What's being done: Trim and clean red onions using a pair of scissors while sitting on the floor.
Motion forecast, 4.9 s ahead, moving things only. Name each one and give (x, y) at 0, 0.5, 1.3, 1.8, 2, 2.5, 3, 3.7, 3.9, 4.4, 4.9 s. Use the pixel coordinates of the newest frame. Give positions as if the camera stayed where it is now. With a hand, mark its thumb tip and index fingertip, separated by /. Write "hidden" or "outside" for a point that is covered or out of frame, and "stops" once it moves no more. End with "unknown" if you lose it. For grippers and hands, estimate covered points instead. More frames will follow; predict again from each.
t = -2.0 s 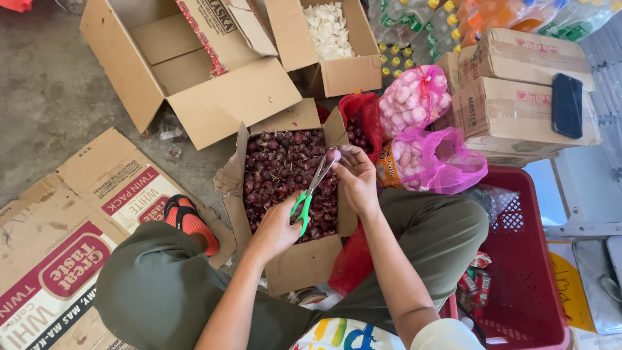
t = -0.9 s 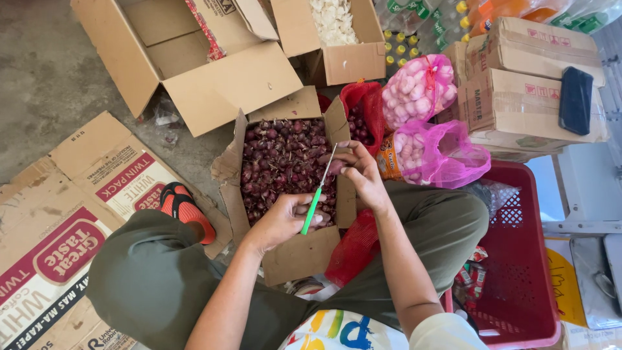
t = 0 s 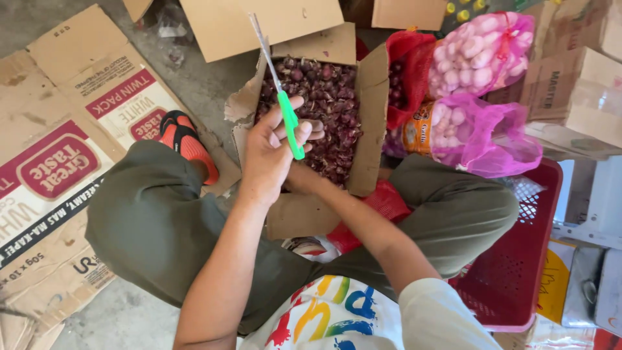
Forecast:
green-handled scissors: (281, 93) (281, 90) (324, 107) (316, 107) (303, 101) (322, 112) (348, 142) (339, 139) (340, 150) (351, 148) (350, 148)
small red onion: hidden hidden (334, 129) (339, 131) (334, 124) (369, 117) (376, 109) (378, 116) (386, 113) (376, 130) (381, 124)
left hand: (308, 127)/(301, 101) (309, 127)/(301, 98) (338, 140)/(323, 109) (341, 141)/(331, 116) (326, 129)/(325, 114) (340, 141)/(326, 107) (349, 170)/(336, 131) (338, 168)/(332, 129) (319, 179)/(326, 138) (350, 179)/(349, 141) (348, 180)/(350, 156)
right hand: (283, 179)/(273, 170) (324, 154)/(316, 149) (343, 130)/(339, 119) (355, 128)/(351, 120) (339, 137)/(345, 121) (370, 124)/(373, 104) (384, 121)/(388, 101) (370, 131)/(386, 109) (380, 126)/(399, 109) (362, 135)/(374, 120) (374, 135)/(386, 118)

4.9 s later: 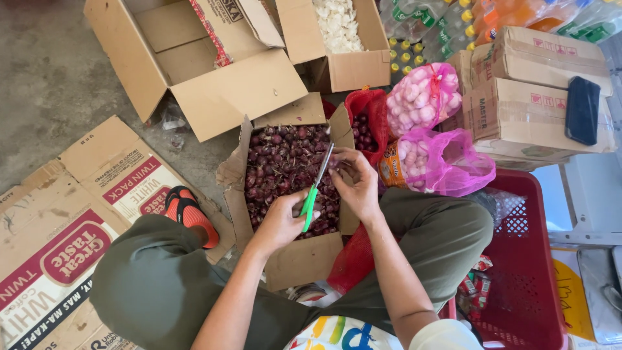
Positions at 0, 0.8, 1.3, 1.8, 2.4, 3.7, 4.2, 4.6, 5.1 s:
green-handled scissors: (316, 188) (247, 156) (263, 162) (308, 181) (278, 165) (272, 166) (309, 187) (311, 190) (311, 192)
small red onion: hidden hidden hidden (337, 146) (306, 182) (317, 175) (326, 174) (330, 172) (338, 161)
left hand: (319, 215)/(319, 194) (271, 180)/(258, 158) (282, 184)/(268, 162) (310, 205)/(302, 178) (302, 186)/(291, 166) (294, 185)/(285, 171) (315, 213)/(305, 187) (316, 215)/(311, 201) (299, 220)/(293, 185)
right hand: (331, 173)/(336, 158) (320, 181)/(310, 175) (301, 207)/(299, 201) (350, 149)/(340, 134) (306, 193)/(305, 170) (324, 180)/(319, 164) (325, 183)/(328, 166) (328, 180)/(331, 163) (352, 166)/(343, 150)

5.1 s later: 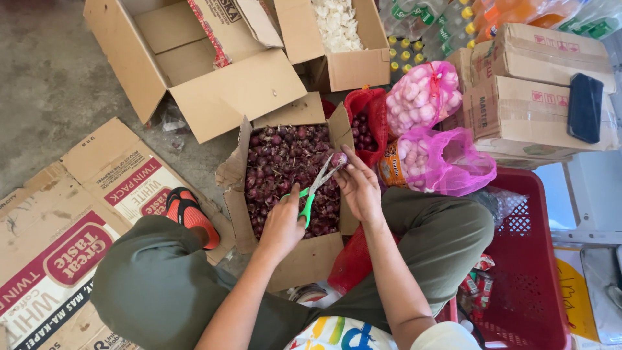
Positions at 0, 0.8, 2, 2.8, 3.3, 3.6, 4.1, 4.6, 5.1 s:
green-handled scissors: (312, 191) (311, 189) (264, 168) (301, 181) stops
small red onion: hidden hidden hidden (331, 148) (322, 162) (329, 154) (329, 161) (332, 157) (332, 157)
left hand: (300, 218)/(294, 184) (301, 216)/(296, 177) (274, 189)/(257, 176) (293, 209)/(283, 177) (304, 208)/(303, 189) (300, 211)/(291, 178) (298, 212)/(293, 176) (304, 208)/(302, 183) (296, 211)/(291, 178)
right hand: (354, 165)/(344, 148) (341, 173)/(335, 154) (267, 237)/(259, 229) (340, 157)/(337, 143) (322, 172)/(328, 155) (341, 159)/(335, 145) (340, 160)/(331, 162) (339, 162)/(333, 153) (330, 164)/(332, 148)

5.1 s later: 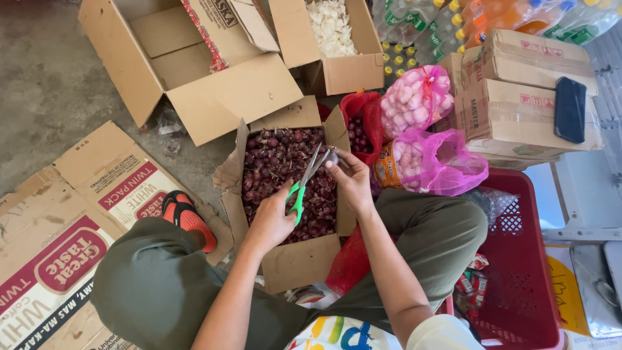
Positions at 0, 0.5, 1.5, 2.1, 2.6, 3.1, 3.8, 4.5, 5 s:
green-handled scissors: (303, 184) (304, 186) (300, 193) (303, 192) (269, 173) (245, 161) (279, 172) (304, 183) (304, 187)
small red onion: (330, 158) (329, 169) (328, 176) (325, 181) hidden hidden hidden hidden hidden
left hand: (296, 212)/(291, 179) (294, 214)/(288, 180) (288, 220)/(282, 184) (292, 217)/(297, 197) (272, 199)/(266, 173) (260, 184)/(240, 160) (277, 201)/(263, 168) (297, 212)/(286, 175) (292, 211)/(298, 186)
right hand: (329, 165)/(331, 150) (324, 173)/(322, 164) (319, 184)/(322, 168) (315, 191)/(318, 176) (343, 181)/(341, 179) (263, 217)/(258, 208) (301, 193)/(294, 188) (336, 164)/(329, 151) (329, 175)/(325, 162)

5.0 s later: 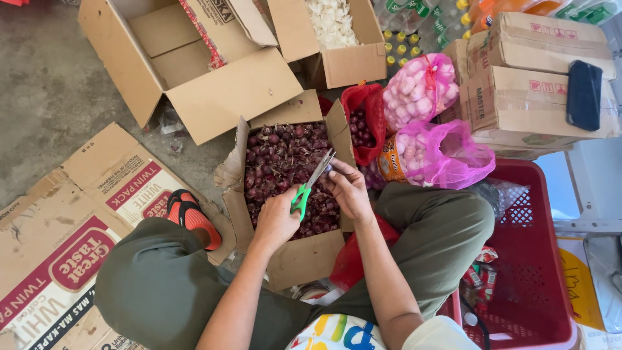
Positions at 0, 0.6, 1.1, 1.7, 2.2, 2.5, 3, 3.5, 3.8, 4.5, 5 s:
green-handled scissors: (308, 187) (309, 188) (315, 190) (313, 189) (286, 168) (281, 168) (281, 168) (252, 157) (228, 156) (255, 156) (302, 177)
small red onion: (328, 168) (328, 173) (333, 173) (335, 172) (304, 184) (304, 188) (307, 180) hidden hidden hidden hidden
small red onion: hidden hidden hidden hidden hidden hidden hidden hidden hidden (301, 200) (329, 153)
left hand: (297, 211)/(303, 186) (296, 214)/(299, 184) (302, 219)/(299, 179) (298, 217)/(302, 181) (301, 193)/(296, 170) (298, 190)/(296, 175) (296, 187)/(294, 178) (276, 177)/(270, 163) (258, 176)/(250, 161) (276, 181)/(266, 164) (301, 202)/(294, 173)
right hand: (334, 173)/(329, 161) (339, 168)/(328, 171) (347, 164)/(335, 174) (350, 165)/(335, 169) (305, 196)/(305, 177) (307, 193)/(304, 181) (307, 185)/(303, 171) (368, 120)/(366, 113) (284, 200)/(283, 195) (295, 208)/(293, 197) (335, 160)/(332, 149)

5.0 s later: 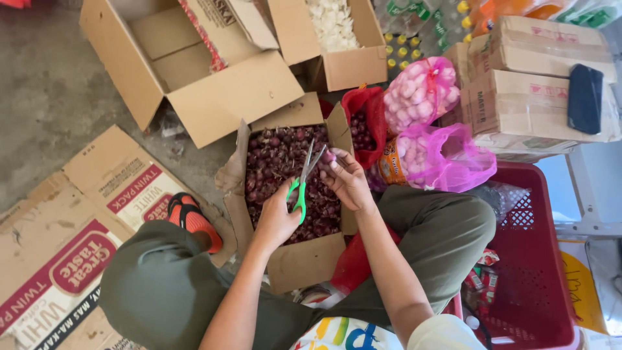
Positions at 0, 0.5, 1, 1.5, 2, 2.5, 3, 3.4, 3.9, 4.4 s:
green-handled scissors: (302, 181) (314, 183) (310, 181) (291, 171) (331, 172) (332, 173) (327, 177) (319, 178) (307, 177) (307, 175)
small red onion: (328, 156) (338, 152) (330, 157) (320, 180) (346, 197) (351, 195) (342, 199) (339, 202) (344, 204) (354, 201)
left hand: (301, 206)/(294, 177) (306, 211)/(298, 177) (303, 208)/(300, 175) (299, 192)/(293, 173) (339, 196)/(335, 174) (341, 195)/(338, 178) (336, 202)/(335, 179) (327, 202)/(323, 181) (310, 203)/(311, 177) (314, 201)/(312, 182)
right hand: (335, 163)/(332, 152) (348, 158)/(339, 150) (339, 163)/(330, 154) (330, 184)/(323, 172) (355, 199)/(345, 188) (351, 203)/(350, 189) (351, 205)/(350, 197) (346, 210)/(347, 200) (336, 215)/(339, 201) (346, 210)/(350, 195)

